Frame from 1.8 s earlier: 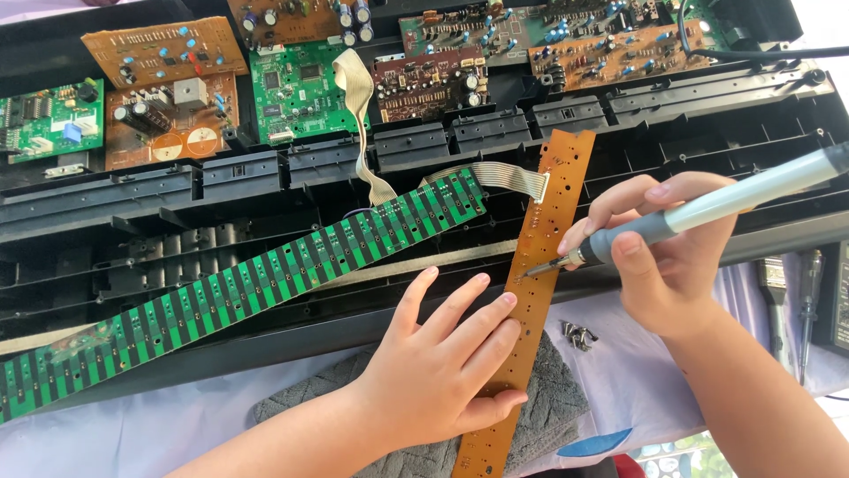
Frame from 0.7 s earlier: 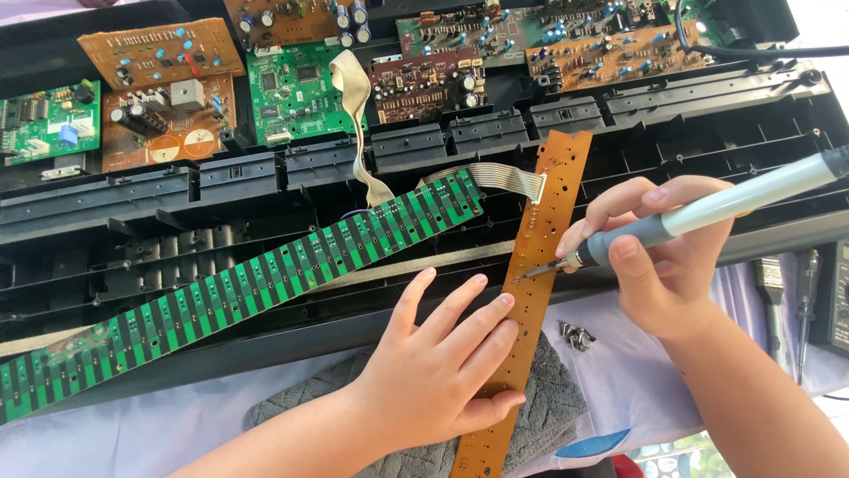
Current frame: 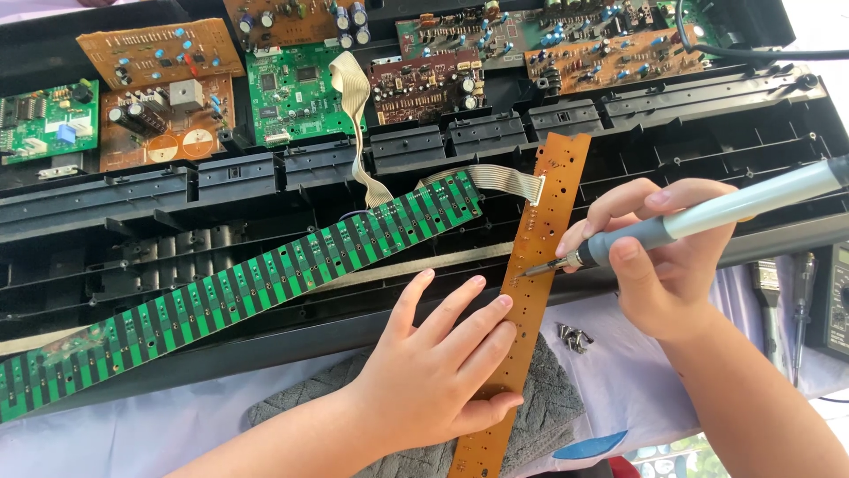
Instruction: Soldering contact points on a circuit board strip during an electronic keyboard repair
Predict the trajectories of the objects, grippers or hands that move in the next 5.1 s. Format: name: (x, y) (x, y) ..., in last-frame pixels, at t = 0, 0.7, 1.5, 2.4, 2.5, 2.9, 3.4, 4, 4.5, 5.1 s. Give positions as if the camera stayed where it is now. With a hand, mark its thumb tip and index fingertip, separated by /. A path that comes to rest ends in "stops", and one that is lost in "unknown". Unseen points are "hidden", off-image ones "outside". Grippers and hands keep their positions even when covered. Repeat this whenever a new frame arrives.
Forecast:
soldering iron with gray grip: (690, 220) (692, 218) (689, 218) (690, 219) (686, 221) (687, 225) (692, 227) (713, 233) (695, 234) (696, 241)
left hand: (521, 395)/(509, 331) (520, 393)/(507, 337) (520, 393)/(506, 339) (519, 391)/(506, 339) (521, 393)/(506, 338) (520, 392)/(506, 338) (521, 389)/(508, 335) (506, 383)/(512, 337) stops
right hand: (625, 240)/(657, 215) (621, 239)/(651, 212) (622, 239)/(653, 211) (628, 240)/(660, 212) (622, 243)/(651, 212) (622, 245)/(654, 216) (619, 251)/(651, 218) (610, 267)/(637, 229) (609, 264)/(639, 229) (614, 265)/(646, 230)

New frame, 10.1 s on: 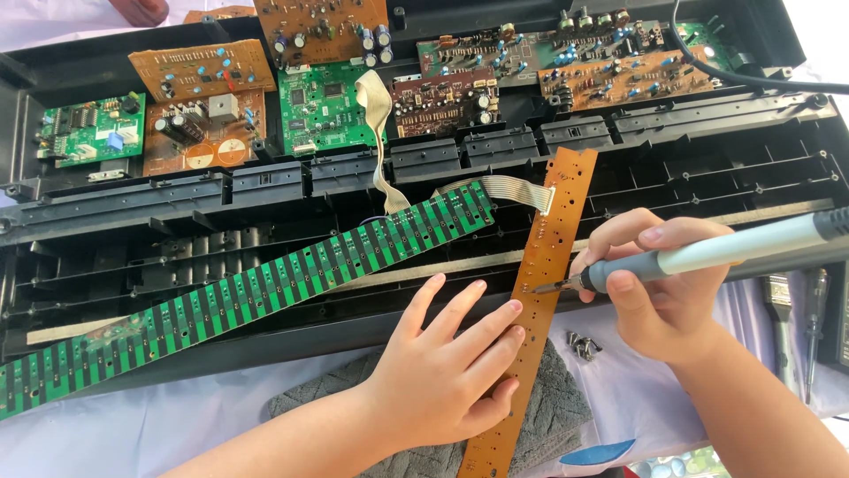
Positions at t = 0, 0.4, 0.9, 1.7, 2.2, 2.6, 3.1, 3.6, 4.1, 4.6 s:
soldering iron with gray grip: (696, 255) (697, 254) (696, 254) (699, 262) (647, 284) stops
left hand: (512, 379)/(517, 339) (511, 379)/(517, 340) (513, 378)/(518, 339) (507, 386)/(516, 332) (505, 383)/(515, 320) (505, 379)/(518, 324) (508, 379)/(529, 327) stops
right hand: (619, 276)/(651, 245) (619, 274)/(652, 243) (617, 273)/(651, 245) (631, 288)/(660, 252) (577, 331)/(594, 283) (578, 329)/(595, 287) stops

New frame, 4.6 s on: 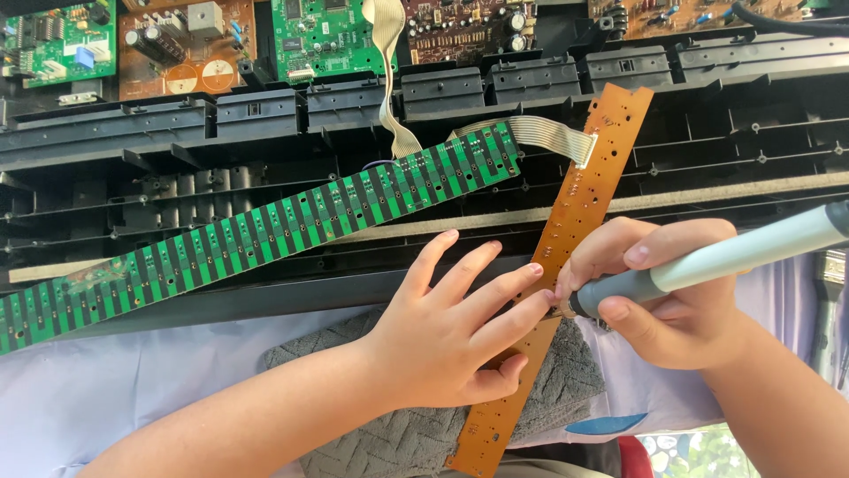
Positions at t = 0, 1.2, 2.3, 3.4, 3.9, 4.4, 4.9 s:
soldering iron with gray grip: (703, 263) (702, 260) (721, 247) (721, 242) (719, 241) (714, 242) (710, 243)
right hand: (613, 306)/(642, 263) (616, 306)/(641, 256) (613, 301)/(631, 260) (615, 300)/(631, 257) stops

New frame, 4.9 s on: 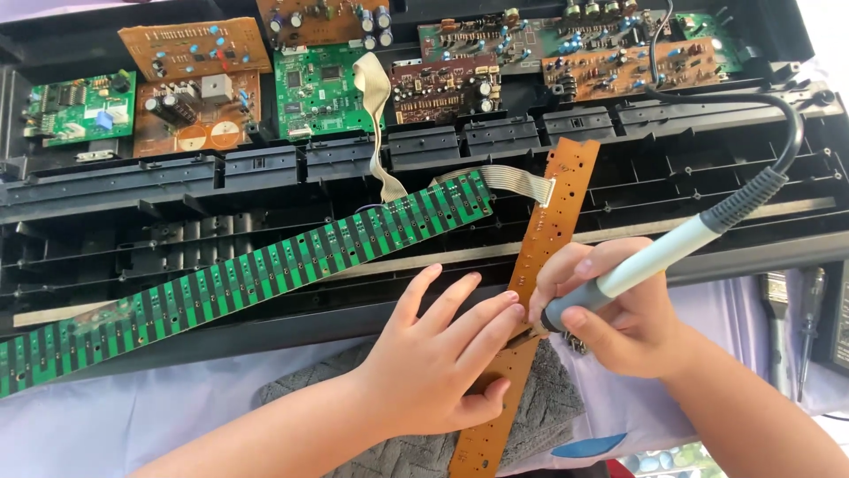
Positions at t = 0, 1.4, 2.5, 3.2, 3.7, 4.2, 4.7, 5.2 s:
soldering iron with gray grip: (645, 264) (649, 279) (646, 287) (646, 287) (646, 290) stops
right hand: (574, 314)/(584, 275) (578, 327)/(586, 289) (573, 335)/(586, 297) (572, 337)/(583, 297) (570, 337)/(581, 297) (574, 335)/(588, 297) (571, 341)/(586, 302) (573, 342)/(584, 305)

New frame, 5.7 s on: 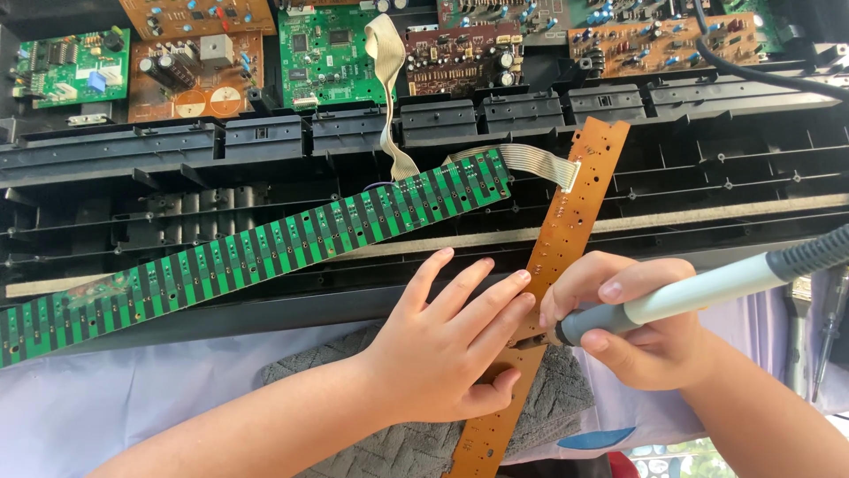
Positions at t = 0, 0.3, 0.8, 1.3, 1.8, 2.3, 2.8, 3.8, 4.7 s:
soldering iron with gray grip: (683, 292) (700, 288) (649, 308) (638, 289) (631, 273) (626, 270) (631, 262) (704, 235) (663, 243)
long orange circuit board strip: (539, 304) (538, 305) (546, 297) (541, 294) (541, 293) (540, 295) (533, 304) (540, 307) (540, 262)
left hand: (512, 366)/(522, 301) (509, 364)/(524, 302) (503, 331)/(527, 301) (507, 318)/(523, 302) (505, 318)/(525, 303) (501, 317)/(524, 302) (479, 329)/(465, 362) (497, 372)/(481, 375) (512, 324)/(477, 333)
right hand: (594, 337)/(611, 299) (620, 332)/(638, 290) (577, 366)/(581, 324) (576, 342)/(583, 303) (575, 329)/(583, 290) (574, 329)/(575, 286) (578, 319)/(583, 275) (670, 271)/(670, 233) (619, 275)/(629, 234)

